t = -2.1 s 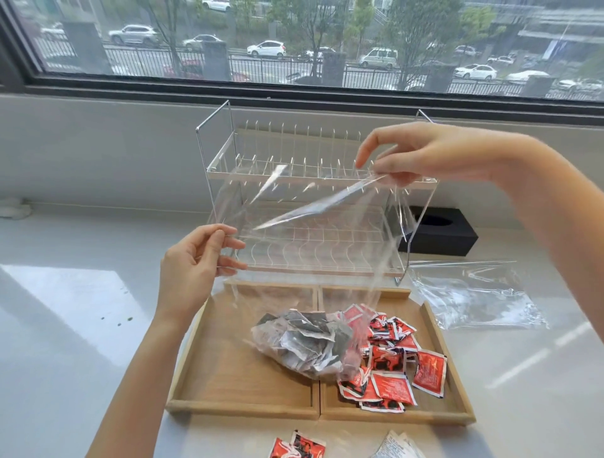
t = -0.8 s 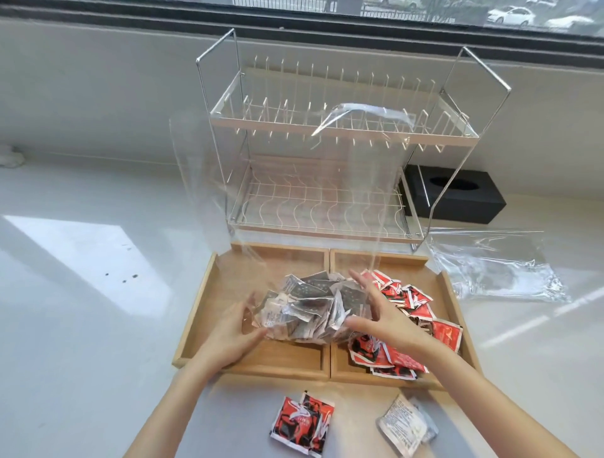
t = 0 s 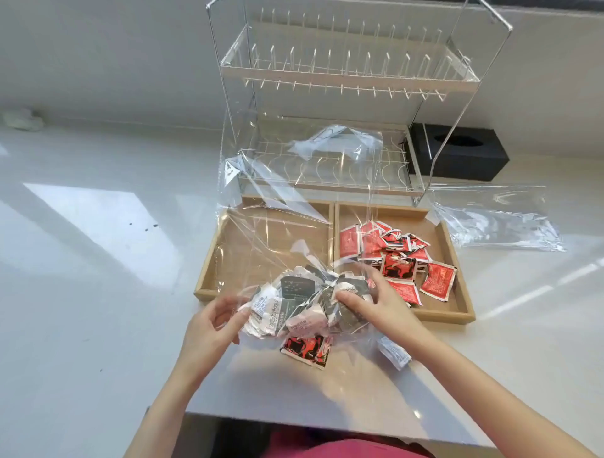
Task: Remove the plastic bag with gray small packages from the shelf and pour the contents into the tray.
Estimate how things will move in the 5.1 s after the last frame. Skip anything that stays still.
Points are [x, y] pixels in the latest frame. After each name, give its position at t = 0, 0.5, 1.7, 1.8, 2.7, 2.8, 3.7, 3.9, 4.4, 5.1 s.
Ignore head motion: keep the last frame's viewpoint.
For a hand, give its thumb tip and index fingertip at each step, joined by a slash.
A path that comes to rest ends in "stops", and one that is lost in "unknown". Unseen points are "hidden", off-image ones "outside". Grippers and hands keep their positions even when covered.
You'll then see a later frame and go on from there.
clear plastic bag: [300, 246] [276, 279] [282, 179] [283, 157] [319, 90] [309, 98] [314, 93] [315, 84] [334, 21] [376, 24]
pile of gray packets: [304, 304] [288, 303] [283, 231] [281, 233] [278, 228] stops
left hand: [250, 309]/[252, 302] [223, 310]/[226, 306] [151, 133]/[173, 119] [137, 99]/[162, 84] outside outside [130, 34]/outside [129, 4]/outside outside outside
right hand: [334, 294]/[347, 261] [331, 292]/[320, 302] [379, 108]/[373, 101] [383, 76]/[375, 67] outside outside [403, 203]/[392, 187] [355, 248]/[351, 230] [279, 241]/[277, 224] [314, 249]/[308, 244]

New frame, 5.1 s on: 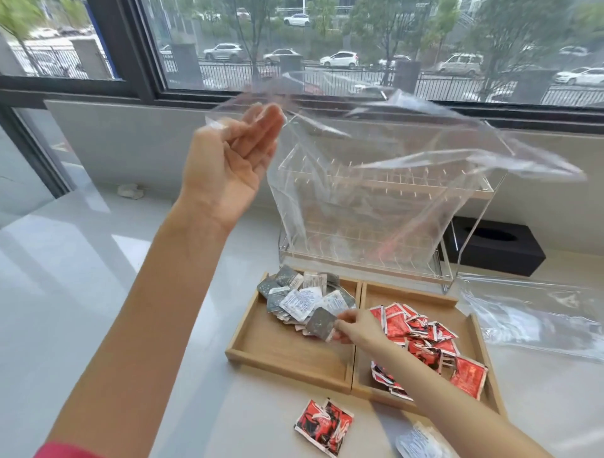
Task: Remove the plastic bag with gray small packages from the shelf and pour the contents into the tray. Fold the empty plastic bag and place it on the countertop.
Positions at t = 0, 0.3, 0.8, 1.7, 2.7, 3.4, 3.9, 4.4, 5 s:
clear plastic bag: [377, 175] [388, 206] [407, 306] [399, 314] [402, 286] [415, 287] [487, 280] [559, 279] [522, 304]
left hand: [250, 130]/[263, 107] [268, 154]/[284, 141] [319, 281]/[331, 271] [335, 294]/[343, 276] [332, 267]/[341, 250] [351, 250]/[354, 251] [426, 267]/[432, 260] [505, 300]/[513, 287] [487, 311]/[490, 304]
right hand: [337, 325]/[332, 319] [376, 311]/[358, 307] [471, 280]/[451, 284] [490, 299]/[457, 298] [498, 275]/[504, 259] [523, 268]/[521, 271] outside outside outside

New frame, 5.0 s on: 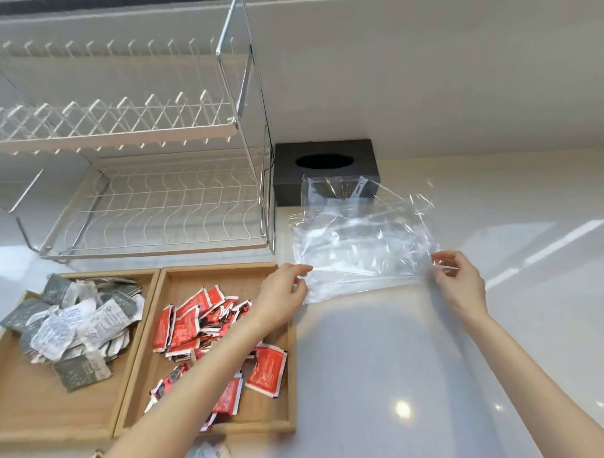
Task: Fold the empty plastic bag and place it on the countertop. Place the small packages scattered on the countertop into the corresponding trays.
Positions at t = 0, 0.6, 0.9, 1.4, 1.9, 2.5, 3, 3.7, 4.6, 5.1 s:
gray and white packet: [203, 451] [203, 451] [203, 451] [203, 451] outside [137, 455] [65, 388] [49, 424] stops
gray and white packet: outside outside outside outside outside outside [104, 396] [83, 411] stops
red and black packet: outside outside outside outside outside outside outside outside outside [121, 415]
red and black packet: outside outside outside outside outside outside outside outside outside [163, 417]
left hand: [301, 275]/[312, 261] [293, 293]/[297, 271] [254, 318]/[256, 286] [171, 414]/[174, 373] outside/[209, 444] outside/[135, 450] [36, 413]/[62, 384] outside outside [92, 431]/[107, 416]
right hand: [435, 266]/[433, 256] [386, 284]/[393, 255] [333, 313]/[338, 270] [224, 421]/[227, 381] outside/[207, 446] outside [74, 419]/[92, 382] outside/[97, 453] outside [166, 421]/[160, 416]

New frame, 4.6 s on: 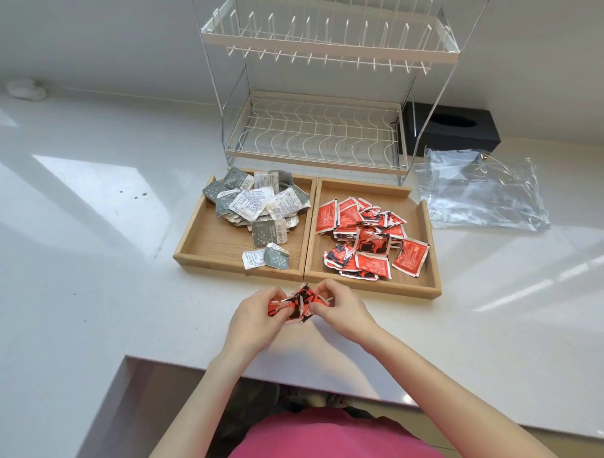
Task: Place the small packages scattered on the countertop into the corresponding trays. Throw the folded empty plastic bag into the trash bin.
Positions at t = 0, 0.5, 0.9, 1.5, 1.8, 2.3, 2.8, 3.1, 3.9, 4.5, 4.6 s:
clear plastic bag: [479, 188] [479, 188] [479, 188] [479, 188] [479, 188] [479, 188] [479, 188] [479, 188] [479, 188] [502, 219] [517, 223]
clear plastic bag: [481, 196] [481, 196] [481, 196] [481, 196] [481, 196] [481, 196] [481, 196] [481, 196] [482, 192] [508, 222] [523, 227]
red and black packet: [283, 308] [314, 259] [337, 242] [342, 244] stops
red and black packet: [311, 300] [358, 258] [379, 243] stops
left hand: [291, 306]/[288, 305] [312, 255]/[315, 251] [332, 240]/[335, 225] [342, 242]/[342, 223] [351, 244]/[350, 220] [383, 253]/[385, 225] [470, 241]/[459, 218] [488, 229]/[475, 229] [471, 205]/[476, 206] [486, 219]/[473, 212] [489, 225]/[487, 215]
right hand: [310, 304]/[310, 298] [365, 258]/[363, 253] [388, 245]/[386, 236] [392, 247]/[390, 228] [391, 259]/[401, 226] [420, 273]/[431, 238] [510, 261]/[509, 226] [532, 237]/[525, 209] [486, 183]/[488, 158] [529, 194]/[523, 194] [542, 199]/[533, 202]

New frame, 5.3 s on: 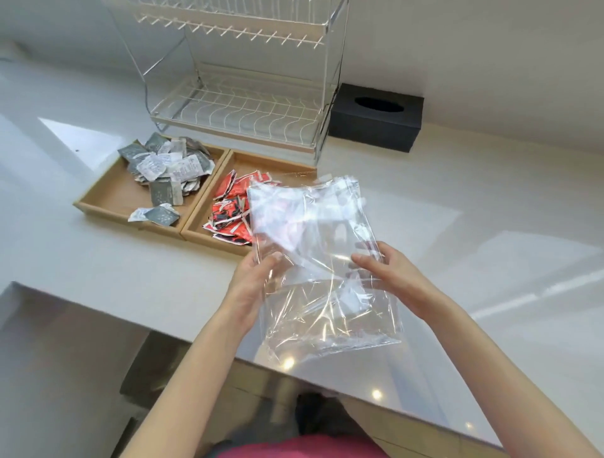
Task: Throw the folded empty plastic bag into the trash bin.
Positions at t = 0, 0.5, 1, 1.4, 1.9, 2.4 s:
clear plastic bag: [323, 269] [181, 360] [67, 436] [62, 449] [117, 435] [166, 397]
clear plastic bag: [325, 274] [186, 364] [76, 437] [71, 451] [123, 438] [169, 399]
left hand: [285, 255]/[288, 249] [132, 342]/[135, 338] [25, 418]/[36, 408] [24, 444]/[17, 445] [87, 428]/[95, 422] [141, 393]/[146, 393]
right hand: [351, 256]/[350, 248] [215, 357]/[235, 335] [104, 427]/[129, 408] [101, 439]/[116, 430] [140, 425]/[155, 413] [182, 389]/[197, 380]

